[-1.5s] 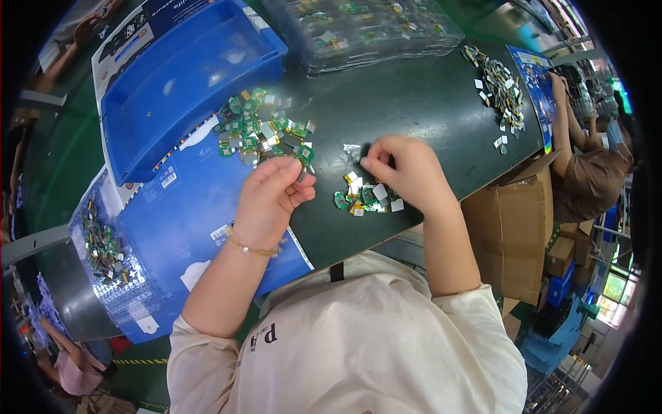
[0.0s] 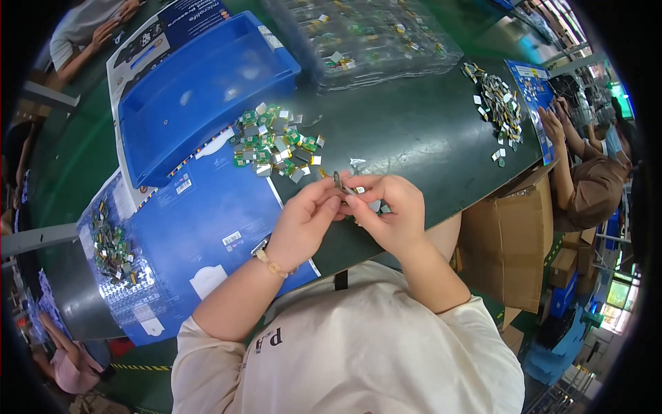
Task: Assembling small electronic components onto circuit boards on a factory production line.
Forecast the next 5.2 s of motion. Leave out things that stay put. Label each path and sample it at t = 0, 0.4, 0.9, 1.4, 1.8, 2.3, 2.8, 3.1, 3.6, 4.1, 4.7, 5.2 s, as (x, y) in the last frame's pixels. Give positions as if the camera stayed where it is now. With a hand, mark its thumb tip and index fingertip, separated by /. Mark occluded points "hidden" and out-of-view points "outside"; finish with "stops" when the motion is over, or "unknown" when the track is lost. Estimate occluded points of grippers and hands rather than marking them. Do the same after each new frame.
small green circuit board with display module: (340, 185) (343, 186) (332, 186) (310, 165) (309, 173) (328, 214) (358, 220) (354, 210) (362, 216) (343, 207) (341, 190) (338, 186)
left hand: (334, 196)/(347, 184) (328, 195)/(340, 186) (336, 199)/(340, 186) (298, 167)/(308, 157) (296, 168)/(313, 163) (321, 198)/(330, 199) (345, 230)/(350, 217) (341, 218)/(343, 203) (348, 215)/(353, 210) (327, 201)/(332, 203) (317, 188)/(329, 186) (314, 186)/(327, 184)
right hand: (350, 200)/(362, 200) (345, 208)/(352, 183) (341, 214)/(352, 197) (316, 142)/(319, 137) (283, 84)/(261, 60) (365, 209)/(348, 202) (364, 217)/(369, 213) (359, 214)/(367, 209) (364, 222)/(368, 214) (346, 211)/(352, 210) (343, 196)/(350, 197) (339, 193)/(353, 194)

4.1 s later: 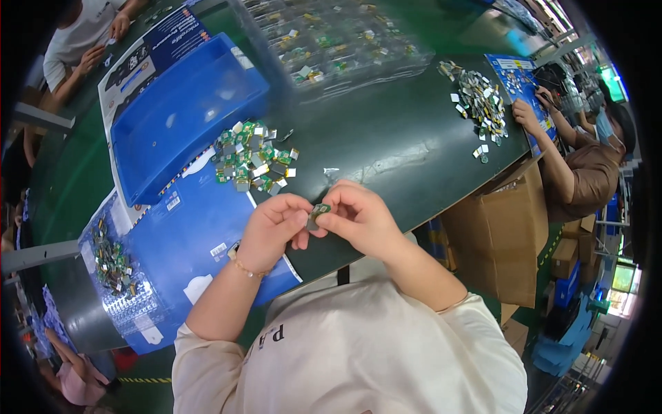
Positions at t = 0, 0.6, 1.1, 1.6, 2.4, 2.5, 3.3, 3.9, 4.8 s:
small green circuit board with display module: (318, 214) (314, 198) (312, 195) (309, 196) (301, 187) (301, 186) (294, 183) (272, 177) hidden
left hand: (302, 210)/(308, 211) (291, 199)/(304, 196) (290, 196)/(303, 194) (289, 197)/(301, 196) (286, 199)/(295, 187) (287, 200)/(295, 187) (285, 195)/(287, 181) (257, 182)/(265, 180) (290, 202)/(312, 194)
right hand: (321, 218)/(326, 217) (317, 204)/(325, 204) (314, 202)/(326, 202) (311, 199)/(329, 198) (314, 198)/(318, 189) (314, 197)/(318, 188) (320, 204)/(323, 201) (342, 166)/(344, 163) (355, 213)/(353, 200)

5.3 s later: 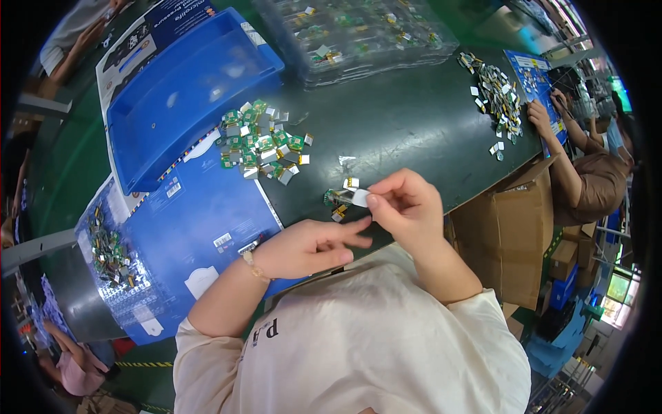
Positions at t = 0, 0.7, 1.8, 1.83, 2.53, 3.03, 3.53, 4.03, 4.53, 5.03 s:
small green circuit board with display module: (349, 197) (319, 192) (317, 189) (319, 193) (330, 190) (338, 201) (343, 200) (339, 206) (332, 194) (331, 191)
left hand: (349, 252)/(369, 226) (314, 205)/(316, 183) (308, 188)/(320, 176) (310, 190)/(325, 181) (318, 198)/(316, 194) (325, 210)/(324, 198) (322, 210)/(325, 205) (323, 213)/(328, 202) (314, 197)/(324, 193) (308, 191)/(321, 186)
right hand: (371, 198)/(377, 194) (328, 199)/(326, 188) (273, 127)/(261, 118) (280, 149)/(264, 141) (343, 190)/(341, 189) (346, 206)/(350, 199) (347, 208)/(346, 203) (344, 213)/(347, 206) (334, 199)/(340, 196) (332, 197)/(341, 194)

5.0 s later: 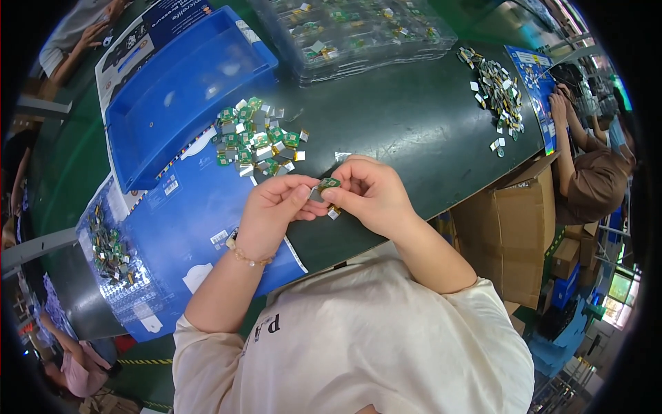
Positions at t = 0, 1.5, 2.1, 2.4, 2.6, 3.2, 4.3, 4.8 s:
small green circuit board with display module: (326, 187) (313, 183) (309, 172) (311, 176) (312, 178) (299, 166) hidden hidden
left hand: (302, 188)/(316, 183) (300, 199)/(306, 190) (297, 191)/(304, 178) (302, 196)/(305, 184) (304, 198)/(306, 184) (295, 183)/(297, 166) (244, 162)/(257, 136) (297, 183)/(316, 173)
right hand: (326, 193)/(335, 191) (315, 202)/(319, 163) (325, 183)/(330, 176) (328, 183)/(333, 178) (328, 183)/(333, 178) (341, 177)/(345, 176) (366, 199)/(367, 181) (370, 189)/(380, 183)

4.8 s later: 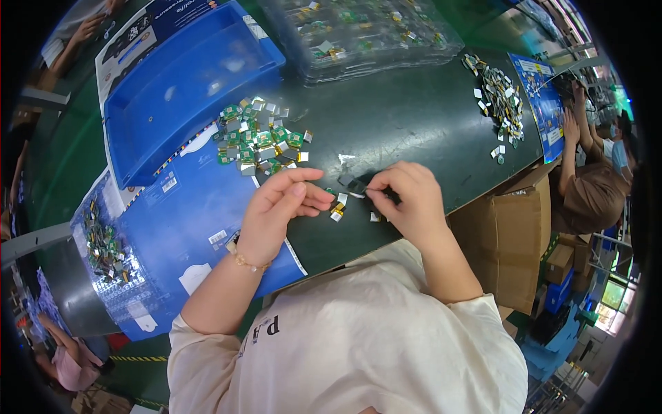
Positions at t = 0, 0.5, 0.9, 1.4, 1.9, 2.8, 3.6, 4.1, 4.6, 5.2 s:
small green circuit board with display module: (354, 186) (328, 177) (270, 151) (295, 157) (330, 207) (338, 194) (332, 194) (332, 192) (325, 192) (323, 192)
left hand: (300, 184)/(319, 175) (313, 193)/(330, 181) (269, 156)/(281, 141) (283, 159)/(293, 145) (321, 220)/(339, 203) (321, 209)/(328, 190) (308, 190)/(324, 188) (307, 188)/(322, 186) (301, 186)/(319, 185) (302, 185)/(321, 184)
right hand: (373, 193)/(382, 187) (339, 183)/(345, 182) (292, 160)/(281, 153) (266, 88)/(247, 57) (334, 197)/(314, 186) (349, 199)/(349, 195) (337, 198)/(342, 197) (336, 196)/(345, 192) stops

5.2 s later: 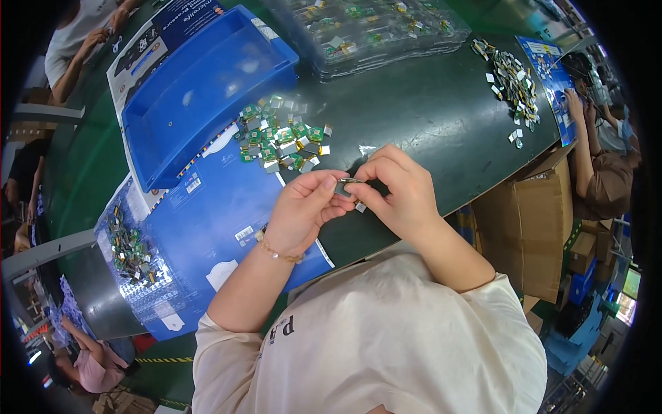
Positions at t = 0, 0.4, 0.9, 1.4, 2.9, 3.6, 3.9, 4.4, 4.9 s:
small green circuit board with display module: (346, 183) (345, 183) (337, 170) (336, 169) (283, 162) hidden hidden hidden hidden
small green circuit board with display module: (354, 196) (354, 196) (354, 196) (354, 196) (354, 196) (354, 196) (352, 200) (348, 185) (339, 175)
left hand: (325, 178)/(343, 176) (335, 186)/(343, 180) (323, 178)/(333, 171) (330, 186)/(332, 172) (282, 166)/(297, 158) (345, 197)/(339, 186) (350, 210)/(344, 197) (340, 192)/(342, 187) (347, 187)/(352, 172)
right hand: (355, 188)/(368, 178) (353, 187)/(365, 173) (347, 179)/(351, 168) (349, 173)/(355, 166) (374, 169)/(375, 154) (370, 208)/(366, 193) (366, 207)/(363, 196) (354, 207)/(350, 187) (353, 189)/(353, 177)

